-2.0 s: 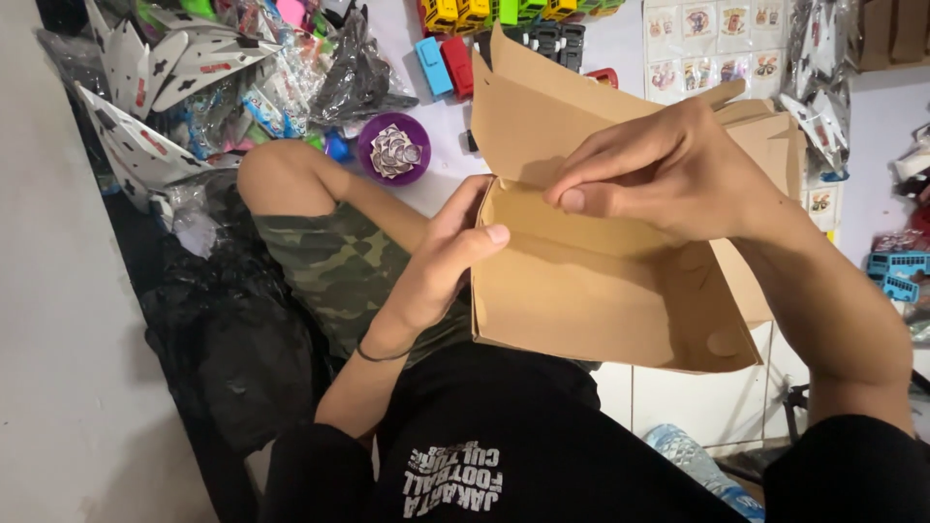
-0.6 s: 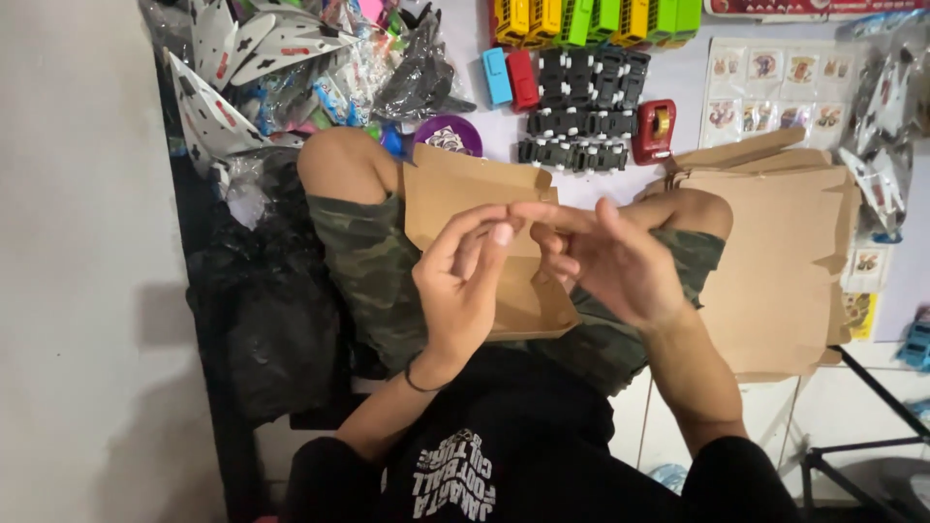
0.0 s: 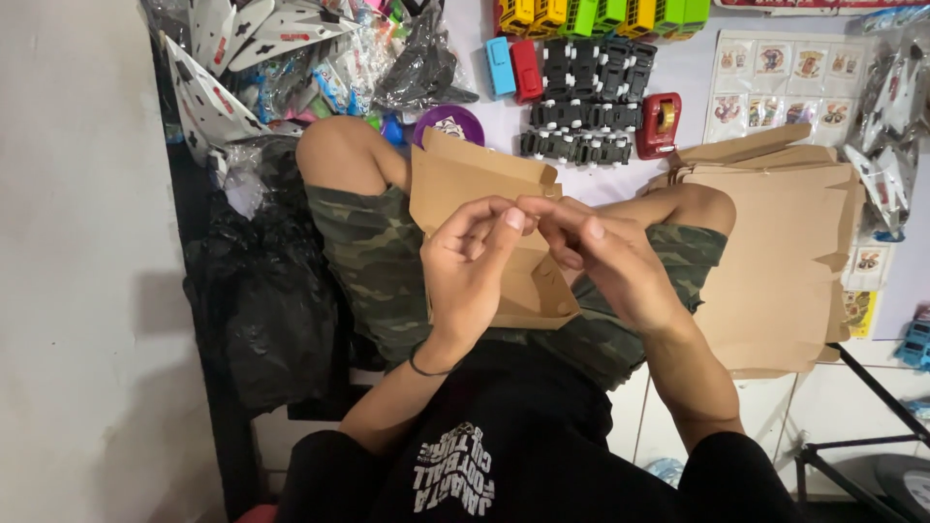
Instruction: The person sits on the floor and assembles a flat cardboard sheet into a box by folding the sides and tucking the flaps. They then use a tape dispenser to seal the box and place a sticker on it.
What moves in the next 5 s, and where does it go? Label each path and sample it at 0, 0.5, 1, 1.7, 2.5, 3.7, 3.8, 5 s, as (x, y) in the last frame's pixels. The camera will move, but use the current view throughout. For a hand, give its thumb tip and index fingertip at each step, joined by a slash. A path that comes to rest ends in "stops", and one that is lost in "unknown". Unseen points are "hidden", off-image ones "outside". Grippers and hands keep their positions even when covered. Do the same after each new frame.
brown cardboard box with lid: (491, 240) (491, 240) (491, 240) (491, 240) (496, 226) (556, 239) (560, 242) (479, 261)
left hand: (518, 216)/(518, 209) (520, 218)/(522, 214) (516, 218)/(517, 215) (419, 208)/(398, 189) (441, 204)/(430, 193) (490, 247)/(477, 190) (493, 246)/(479, 188) (398, 274)/(393, 217)
right hand: (592, 219)/(526, 194) (540, 214)/(550, 183) (528, 217)/(542, 186) (480, 199)/(489, 172) (458, 218)/(449, 186) (494, 239)/(502, 205) (493, 235)/(509, 210) (544, 192)/(516, 192)

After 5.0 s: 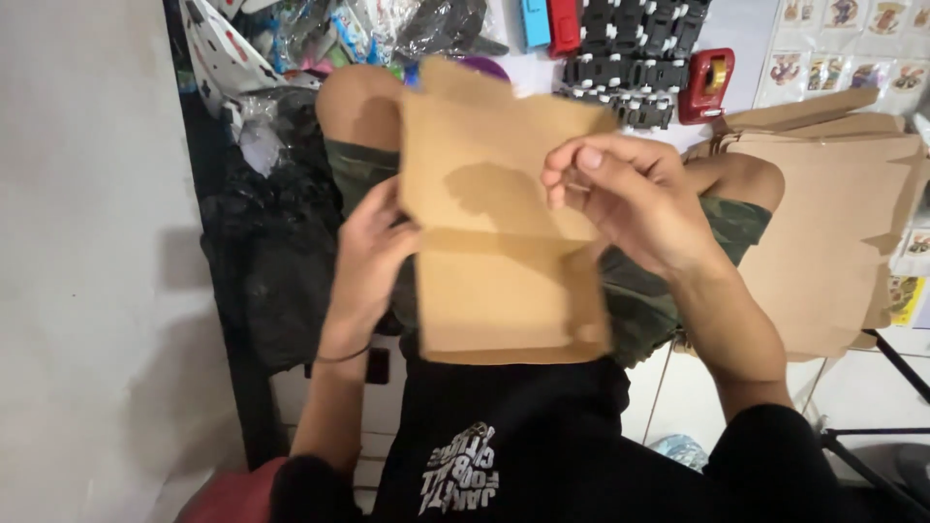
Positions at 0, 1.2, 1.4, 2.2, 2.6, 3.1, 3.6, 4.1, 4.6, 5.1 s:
brown cardboard box with lid: (506, 232) (449, 240) (449, 240) (449, 240) (449, 240) (449, 240) (449, 240) (469, 227) (394, 203) (371, 223)
left hand: (419, 241)/(416, 179) (581, 199)/(589, 172) (587, 177)/(608, 147) (720, 178)/(710, 166) (844, 227)/(832, 230) (670, 237)/(702, 185) (399, 221)/(358, 181) (405, 236)/(376, 185) (347, 210)/(289, 196) (318, 241)/(294, 222)
right hand: (587, 161)/(555, 159) (651, 158)/(567, 177) (696, 147)/(571, 162) (792, 242)/(662, 176) (765, 245)/(798, 207) (773, 228)/(772, 229) (628, 180)/(640, 179) (593, 208)/(591, 179) (572, 182)/(572, 173) (438, 219)/(439, 177)

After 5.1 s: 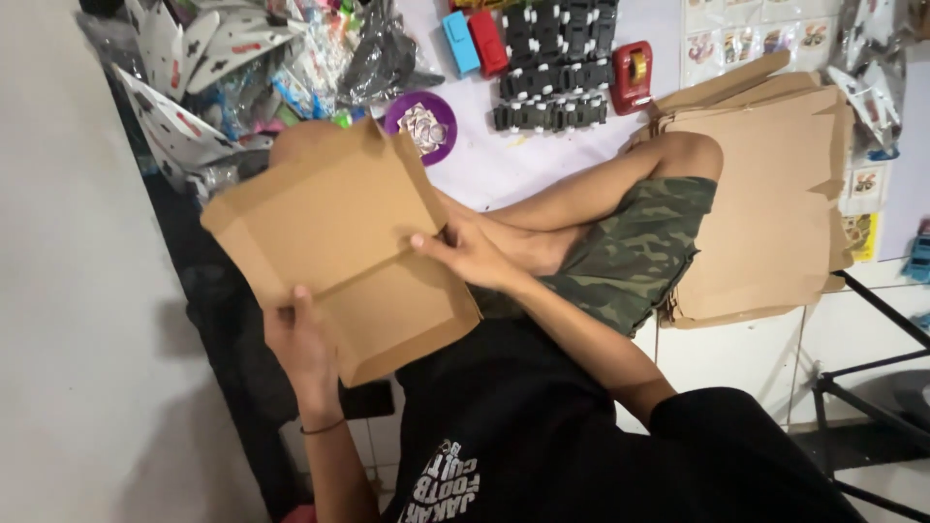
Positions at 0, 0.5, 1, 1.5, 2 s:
brown cardboard box with lid: (353, 261) (358, 265) (359, 257) (346, 281) (338, 293)
black toy bus chassis with white wheels: (578, 113) (578, 113) (578, 113) (574, 111) (589, 145)
left hand: (305, 290)/(280, 277) (276, 262)/(199, 279) (501, 207)/(481, 179) (468, 223)/(450, 202) (539, 184)/(530, 144)
right hand: (414, 245)/(407, 205) (519, 168)/(523, 165) (580, 143)/(590, 91) (582, 133)/(586, 129) (602, 157)/(606, 151)

